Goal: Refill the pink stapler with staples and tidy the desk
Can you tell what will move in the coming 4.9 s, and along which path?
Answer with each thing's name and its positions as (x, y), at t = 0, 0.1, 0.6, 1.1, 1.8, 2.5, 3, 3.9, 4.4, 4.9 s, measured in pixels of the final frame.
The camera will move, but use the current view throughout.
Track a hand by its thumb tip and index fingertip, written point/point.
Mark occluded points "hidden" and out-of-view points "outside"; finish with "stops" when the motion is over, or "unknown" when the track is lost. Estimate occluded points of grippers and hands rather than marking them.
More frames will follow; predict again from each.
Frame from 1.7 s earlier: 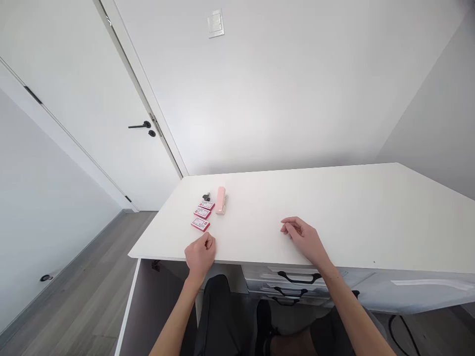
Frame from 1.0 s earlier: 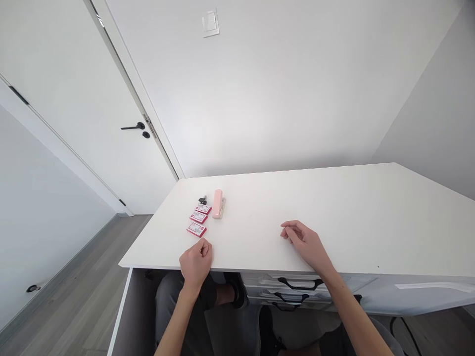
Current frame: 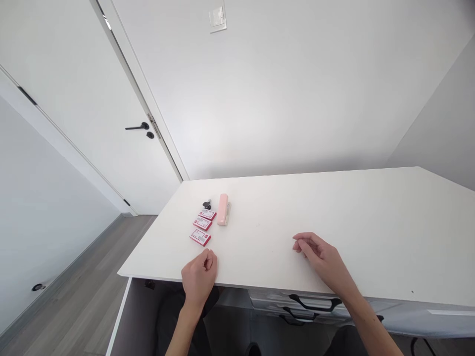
pink stapler: (223, 209) (223, 209) (223, 204) (252, 206) (287, 226) (273, 211) (273, 214) (277, 214) (281, 216) (282, 216)
left hand: (210, 254)/(204, 271) (210, 255)/(204, 271) (226, 211)/(219, 206) (252, 207)/(251, 200) (288, 221)/(292, 227) (267, 213)/(270, 213) (267, 213)/(271, 215) (269, 216)/(273, 217) (275, 224)/(275, 223) (273, 228)/(271, 220)
right hand: (300, 241)/(294, 243) (299, 241)/(294, 242) (299, 240)/(293, 242) (298, 239)/(293, 241) (288, 227)/(281, 220) (274, 215)/(268, 207) (274, 216)/(268, 207) (275, 213)/(272, 208) (280, 209)/(276, 204) (291, 202)/(290, 200)

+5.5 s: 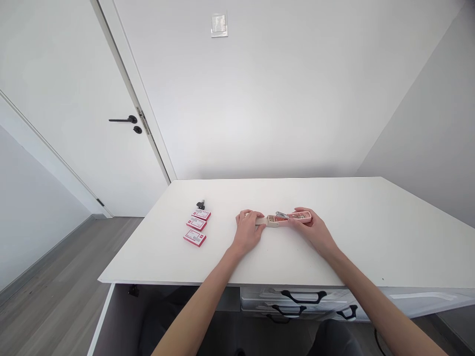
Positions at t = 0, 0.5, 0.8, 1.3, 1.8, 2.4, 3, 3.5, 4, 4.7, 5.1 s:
red and white staple box: (195, 237) (195, 237) (195, 237) (195, 237) (195, 237) (230, 229) (256, 249) (261, 251) (263, 254) (268, 248) (272, 245)
left hand: (263, 225)/(265, 220) (266, 225)/(268, 219) (267, 227)/(267, 220) (261, 228)/(258, 215) (205, 239)/(188, 225) (234, 235)/(223, 223) (265, 268)/(257, 234) (259, 260)/(256, 236) (261, 262)/(258, 240) (267, 257)/(263, 237) (263, 253)/(263, 238)
right hand: (291, 218)/(295, 211) (297, 222)/(302, 212) (297, 225)/(299, 214) (296, 225)/(296, 218) (305, 220)/(306, 215) (315, 233)/(314, 224) (287, 244)/(285, 248) (285, 255)/(279, 251) (285, 258)/(277, 252) (285, 248)/(283, 245) (284, 242)/(287, 241)

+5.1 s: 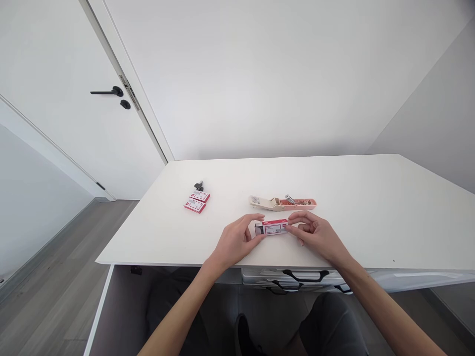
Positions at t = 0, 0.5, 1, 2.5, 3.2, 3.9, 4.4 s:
left hand: (263, 236)/(264, 220) (264, 234)/(262, 221) (257, 232)/(262, 219) (258, 231)/(260, 220) (265, 236)/(261, 228) (276, 248)/(264, 239) (269, 235)/(261, 232)
right hand: (286, 224)/(289, 223) (290, 226)/(291, 222) (292, 224)/(293, 221) (291, 223)/(293, 223) (288, 228)/(285, 225) (288, 234)/(281, 231) (288, 231)/(284, 227)

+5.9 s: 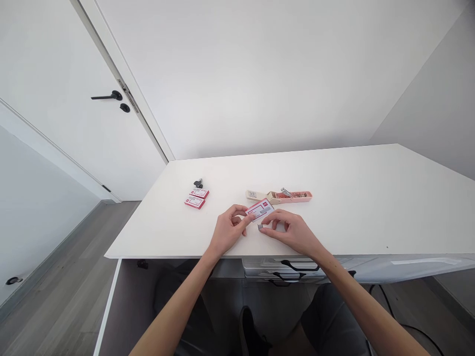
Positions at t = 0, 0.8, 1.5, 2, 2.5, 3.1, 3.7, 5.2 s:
pink stapler: (280, 197) (280, 197) (280, 197) (280, 197) (280, 197) (274, 197) (270, 197) (276, 199)
red and white staple box: (260, 210) (186, 214) stops
small silver strip of staples: (260, 226) (265, 229) (267, 232) (270, 221) (267, 222) (277, 201) (275, 187) hidden
left hand: (255, 214)/(249, 213) (176, 208)/(173, 206) (264, 230)/(265, 226) (269, 216)/(268, 216) (262, 210)/(260, 206) (249, 204)/(251, 198) stops
right hand: (261, 228)/(263, 227) (265, 228)/(266, 226) (268, 227)/(266, 228) (272, 220)/(267, 210) (268, 222)/(264, 220) (281, 203)/(279, 202) (282, 185)/(281, 189) (290, 192)/(293, 180)

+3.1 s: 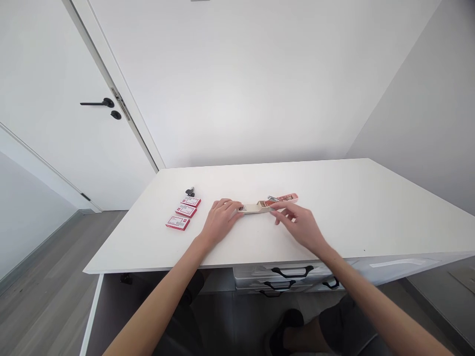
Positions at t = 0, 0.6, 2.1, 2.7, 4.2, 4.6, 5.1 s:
pink stapler: (266, 206) (261, 205) (265, 207) (254, 208) (250, 214) (249, 212) (251, 208)
small silver strip of staples: (269, 210) (269, 197) hidden hidden hidden hidden hidden
left hand: (242, 213)/(244, 207) (240, 213)/(244, 210) (240, 215)/(244, 210) (243, 219)/(243, 208) (230, 213)/(235, 206) (234, 215)/(239, 211) (222, 210)/(226, 205)
right hand: (272, 211)/(270, 211) (272, 195)/(272, 199) (280, 201)/(282, 190) (251, 205)/(253, 204) (255, 234)/(257, 221) (255, 232)/(255, 222) (256, 226)/(258, 220)

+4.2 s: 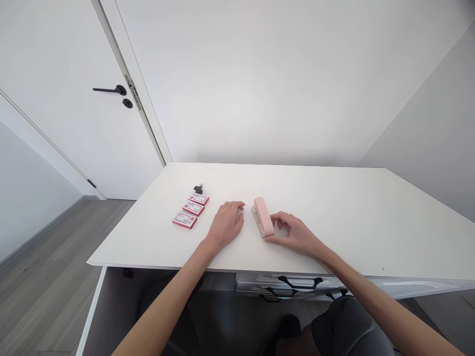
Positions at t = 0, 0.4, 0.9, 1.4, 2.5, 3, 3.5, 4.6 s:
pink stapler: (263, 217) (262, 215) (264, 211) (267, 210) stops
red and white staple box: (185, 221) (185, 221) (185, 221) (182, 220) (194, 194) (202, 196) (248, 207) (257, 212)
red and white staple box: (194, 208) (194, 208) (194, 208) (194, 208) (196, 200) (203, 202) (248, 217) (257, 223)
red and white staple box: (199, 199) (199, 199) (199, 199) (199, 199) (199, 199) (204, 204) (248, 219) (255, 227)
left hand: (240, 214)/(245, 207) (244, 216)/(250, 213) (232, 210)/(237, 205) (192, 222)/(173, 207) (206, 200)/(183, 187) (214, 205)/(194, 190) (252, 223)/(242, 194) (253, 217)/(249, 199)
right hand: (266, 238)/(268, 224) (266, 236)/(266, 226) (268, 230)/(269, 223) stops

